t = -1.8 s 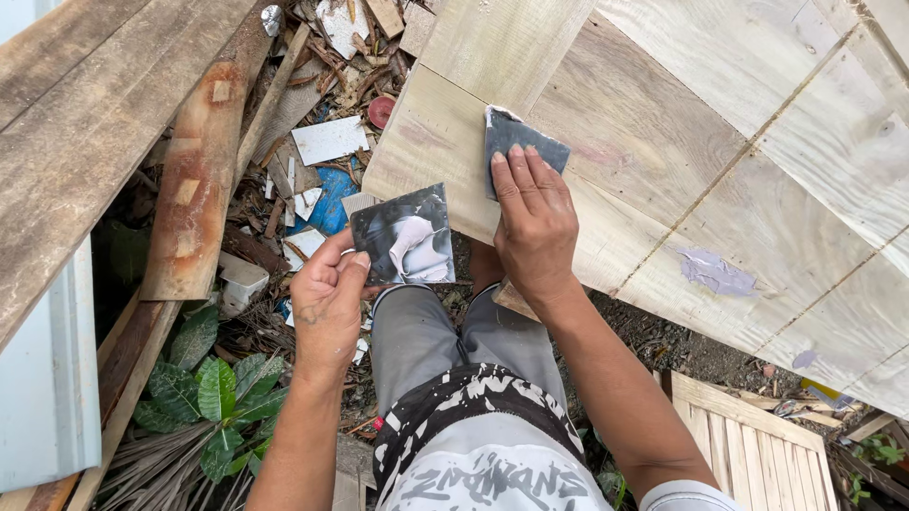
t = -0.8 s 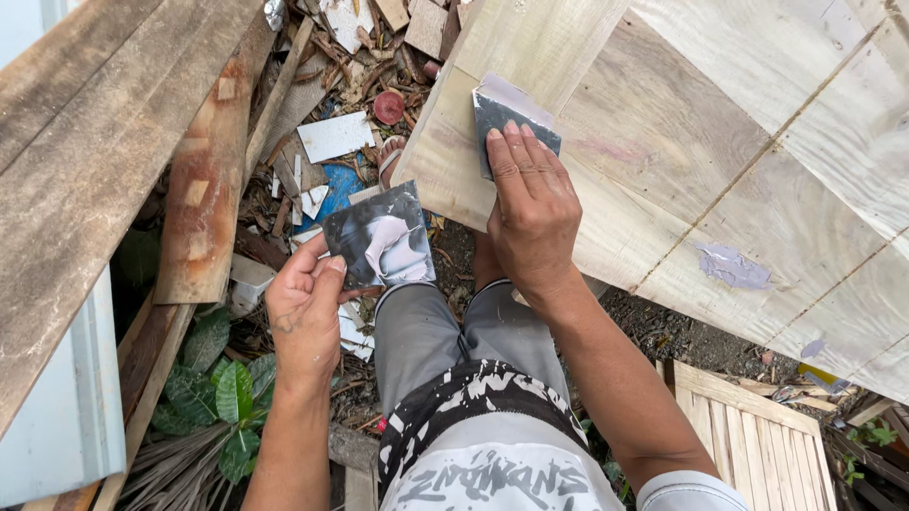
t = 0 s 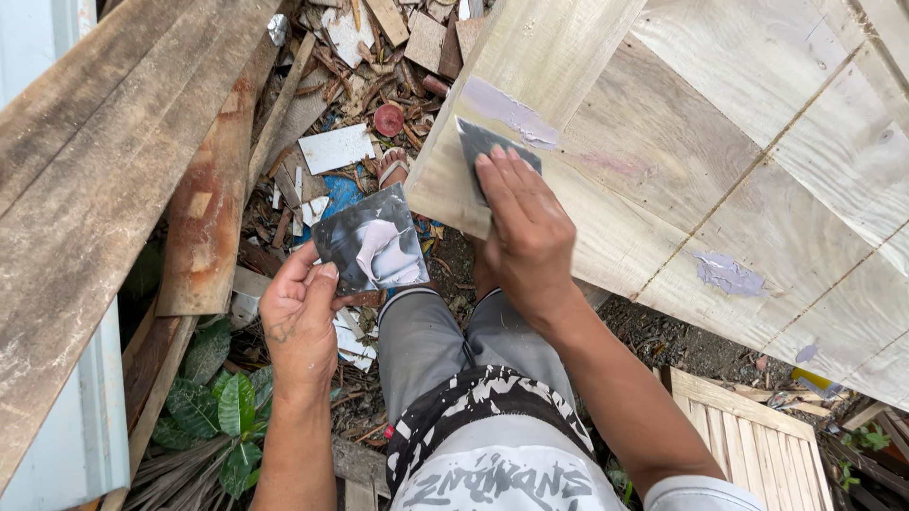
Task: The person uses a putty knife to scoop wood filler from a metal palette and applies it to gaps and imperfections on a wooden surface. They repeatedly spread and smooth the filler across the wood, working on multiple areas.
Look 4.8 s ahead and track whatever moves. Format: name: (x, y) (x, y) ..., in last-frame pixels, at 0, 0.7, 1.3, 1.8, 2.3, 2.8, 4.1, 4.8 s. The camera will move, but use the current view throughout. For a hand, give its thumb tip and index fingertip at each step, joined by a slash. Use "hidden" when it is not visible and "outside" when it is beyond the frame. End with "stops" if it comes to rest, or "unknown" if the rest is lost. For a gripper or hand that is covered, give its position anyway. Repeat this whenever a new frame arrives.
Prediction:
metal palette blade with filler: (369, 243) (401, 249) (389, 251) (378, 249) (379, 244) (394, 244) (557, 236) (563, 190)
dark metal putty knife blade: (496, 159) (565, 165) (553, 132) (549, 151) (543, 184) (568, 181) (640, 273) (693, 154)
left hand: (330, 269)/(331, 239) (361, 270)/(364, 241) (349, 274)/(352, 248) (338, 274)/(340, 246) (340, 264)/(340, 235) (359, 270)/(359, 243) (516, 262)/(517, 240) (520, 198)/(528, 167)
right hand: (506, 209)/(488, 169) (550, 201)/(540, 167) (571, 165)/(555, 134) (549, 187)/(532, 147) (554, 198)/(536, 174) (553, 214)/(547, 181) (656, 311)/(650, 292) (717, 143)/(691, 121)

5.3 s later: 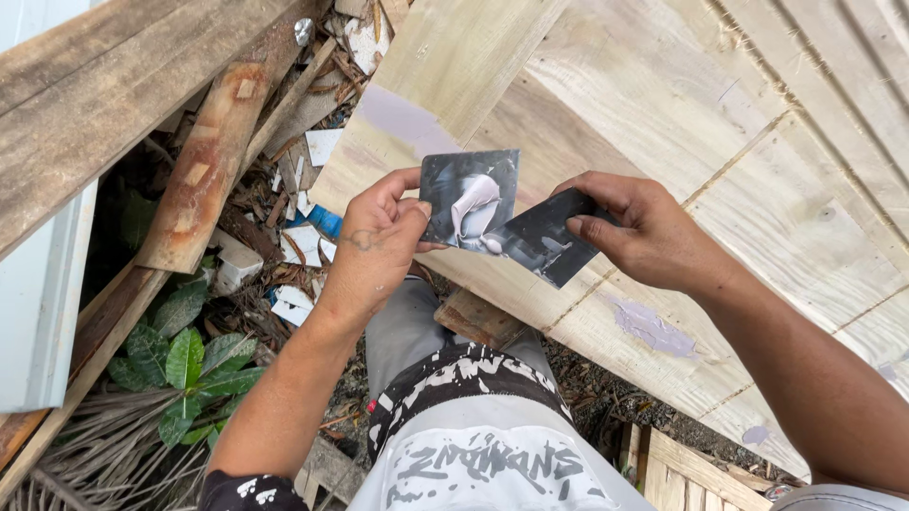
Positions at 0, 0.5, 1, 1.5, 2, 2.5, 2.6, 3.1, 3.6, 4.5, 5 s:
metal palette blade with filler: (470, 199) (536, 188) (562, 184) (519, 239) (503, 271) (473, 280) (451, 280) (422, 286) (415, 288) (423, 285) (424, 285)
dark metal putty knife blade: (554, 236) (612, 179) (620, 193) (631, 124) (595, 108) (596, 126) (565, 135) (538, 157) (625, 130) (568, 195) (649, 132)
left hand: (426, 207)/(442, 180) (496, 184)/(513, 160) (523, 176)/(543, 152) (479, 234)/(494, 214) (461, 272)/(475, 247) (432, 282)/(443, 258) (412, 287)/(421, 259) (386, 299)/(392, 270) stops
right hand: (569, 223)/(548, 206) (641, 184)/(612, 165) (655, 197)/(613, 192) (700, 125)/(669, 115) (614, 143)/(594, 148) (604, 167)/(574, 156) (579, 190)/(551, 171) (551, 216)/(525, 197) (644, 150)/(609, 140) (578, 224)/(558, 204) (640, 169)/(633, 137)

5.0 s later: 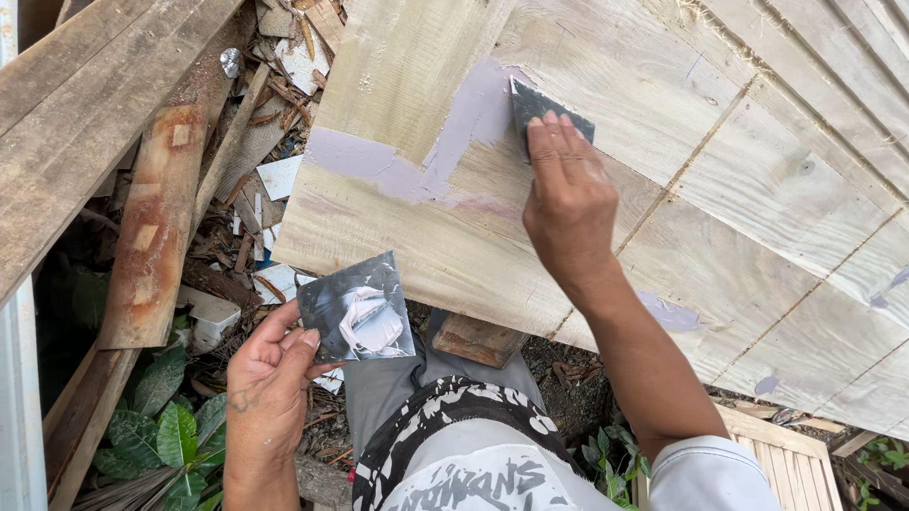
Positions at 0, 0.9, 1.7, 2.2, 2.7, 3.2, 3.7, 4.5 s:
metal palette blade with filler: (357, 311) (345, 305) (329, 305) (342, 300) (343, 297) (438, 244) (587, 236) (627, 248)
dark metal putty knife blade: (547, 118) (583, 153) (545, 125) (625, 140) (636, 187) (639, 214) (657, 253) (649, 298)
left hand: (313, 337)/(315, 302) (300, 329)/(301, 293) (282, 329)/(284, 292) (295, 319)/(298, 281) (296, 319)/(296, 279) (402, 255)/(404, 220) (562, 239)/(571, 211) (609, 243)/(613, 214)
right hand: (547, 156)/(532, 125) (576, 181)/(562, 149) (566, 161)/(538, 132) (621, 176)/(611, 142) (623, 219)/(617, 184) (637, 237)/(633, 207) (670, 278)/(672, 258) (674, 314)/(670, 294)

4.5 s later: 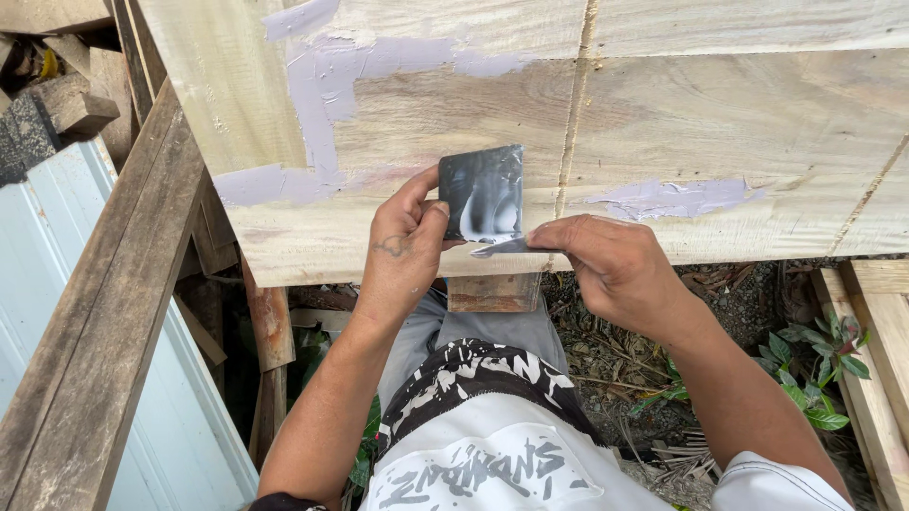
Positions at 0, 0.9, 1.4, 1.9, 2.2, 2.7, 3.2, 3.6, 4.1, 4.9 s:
metal palette blade with filler: (481, 193) (435, 224) (398, 255) (294, 319) (283, 332) (276, 343) (303, 348) (318, 354) (403, 309) (442, 308)
dark metal putty knife blade: (517, 247) (577, 109) (543, 104) (459, 237) (439, 241) (442, 253) (518, 253) (519, 252) (515, 339) (494, 344)
left hand: (440, 203)/(446, 161) (396, 241)/(403, 204) (357, 281)/(356, 241) (254, 353)/(249, 314) (240, 361)/(240, 322) (233, 371)/(234, 328) (262, 386)/(258, 347) (277, 387)/(273, 347) (367, 327)/(372, 291) (414, 338)/(421, 298)
right hand: (577, 250)/(536, 233) (587, 137)/(561, 114) (545, 131)/(522, 110) (483, 262)/(450, 240) (444, 276)/(420, 249) (444, 286)/(426, 258) (515, 286)/(495, 263) (514, 278)/(498, 256) (531, 351)/(532, 329) (510, 341)/(508, 322)

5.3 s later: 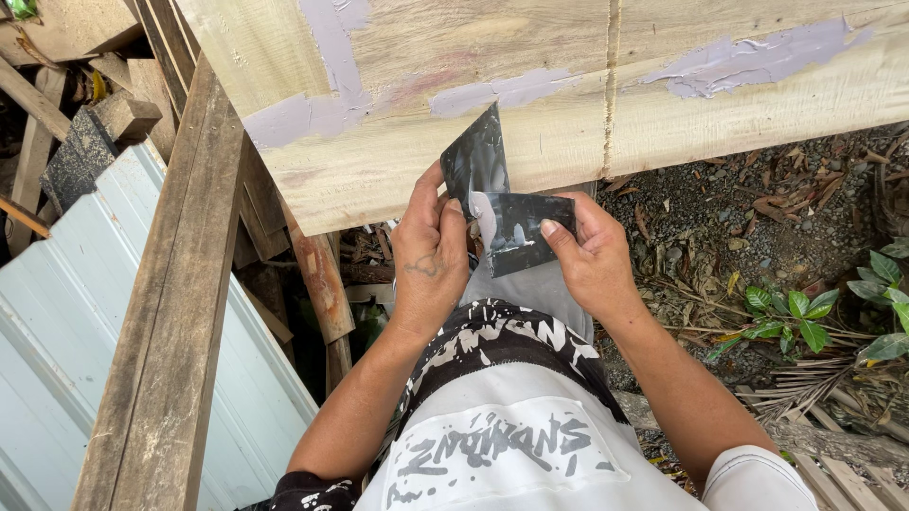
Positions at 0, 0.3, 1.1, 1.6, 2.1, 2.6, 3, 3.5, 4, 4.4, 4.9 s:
metal palette blade with filler: (476, 158) (479, 161) (469, 176) (490, 165) (517, 174) (551, 162) (561, 154) (579, 150) (656, 176) (823, 178) (783, 158)
dark metal putty knife blade: (523, 230) (519, 238) (564, 197) (542, 200) (653, 169) (637, 198) (649, 198) (674, 195) (817, 230) (903, 199) (879, 247)
left hand: (449, 201)/(452, 156) (444, 203)/(450, 159) (436, 204)/(445, 163) (462, 207)/(467, 162) (482, 207)/(473, 175) (518, 201)/(502, 170) (520, 203)/(507, 162) (527, 194)/(518, 151) (619, 192)/(632, 148) (796, 177)/(811, 127) (757, 162)/(768, 115)
right hand: (542, 224)/(537, 208) (546, 227)/(540, 213) (582, 191)/(577, 175) (566, 194)/(561, 182) (667, 207)/(684, 172) (645, 235)/(662, 198) (656, 230)/(667, 200) (703, 240)/(706, 219) (855, 231)/(871, 205) outside outside/(903, 205)

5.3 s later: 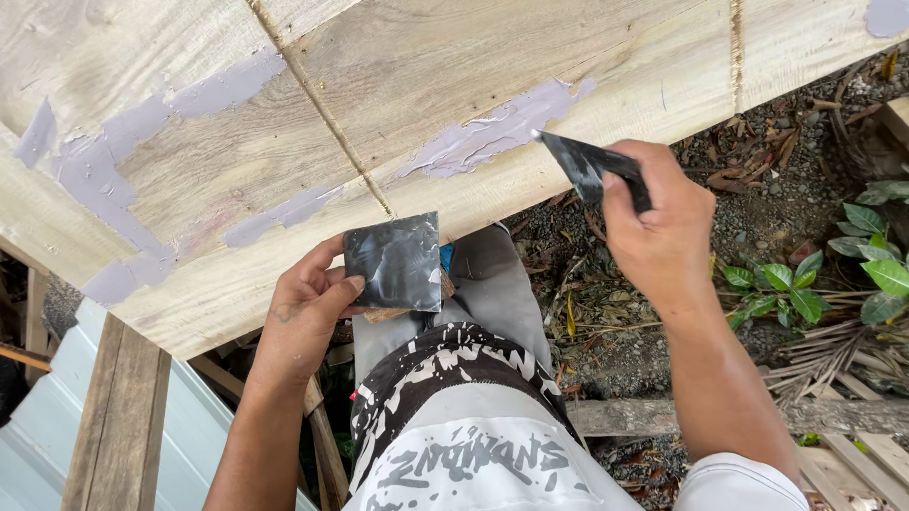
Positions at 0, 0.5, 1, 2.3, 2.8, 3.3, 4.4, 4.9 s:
metal palette blade with filler: (393, 263) (365, 275) (359, 275) (227, 299) (235, 305) (221, 321) (224, 319) (214, 332)
dark metal putty knife blade: (591, 168) (559, 120) (567, 120) (492, 236) (405, 236) (323, 223) (274, 228) (278, 211)
left hand: (357, 281)/(359, 237) (327, 293)/(326, 252) (321, 295)/(320, 254) (200, 334)/(188, 296) (205, 336)/(204, 300) (189, 348)/(187, 308) (199, 351)/(198, 318) (188, 364)/(187, 330)
right hand: (612, 181)/(611, 156) (581, 144)/(554, 121) (584, 142)/(555, 130) (512, 244)/(506, 224) (413, 239)/(411, 217) (337, 233)/(300, 211) (301, 248)/(258, 236) (297, 232)/(270, 231)

